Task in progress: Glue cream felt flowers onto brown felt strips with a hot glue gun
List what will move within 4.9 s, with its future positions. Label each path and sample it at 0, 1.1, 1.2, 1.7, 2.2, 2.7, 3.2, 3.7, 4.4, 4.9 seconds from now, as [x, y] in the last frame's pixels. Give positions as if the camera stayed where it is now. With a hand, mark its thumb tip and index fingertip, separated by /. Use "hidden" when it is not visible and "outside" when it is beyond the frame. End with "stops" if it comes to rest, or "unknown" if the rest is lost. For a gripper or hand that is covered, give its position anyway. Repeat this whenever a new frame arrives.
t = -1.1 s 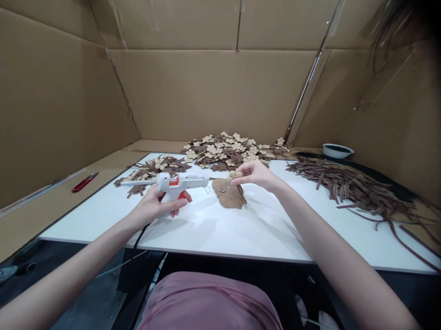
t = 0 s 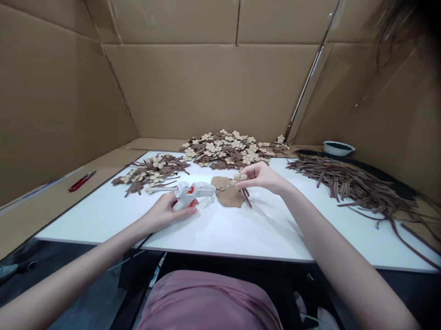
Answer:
cream felt flower with brown strip: [241, 181] [239, 180] [237, 179] [231, 181] stops
left hand: [197, 209]/[189, 206] [175, 178]/[180, 170] [185, 176]/[192, 171] [225, 176]/[223, 179] [228, 176]/[227, 178] stops
right hand: [240, 188]/[244, 185] [236, 188]/[235, 180] [234, 188]/[234, 179] [228, 189]/[234, 170] [227, 188]/[234, 170] [228, 188]/[233, 171] [228, 188]/[233, 170] [230, 190]/[234, 170] [228, 187]/[235, 172] [228, 188]/[236, 173]

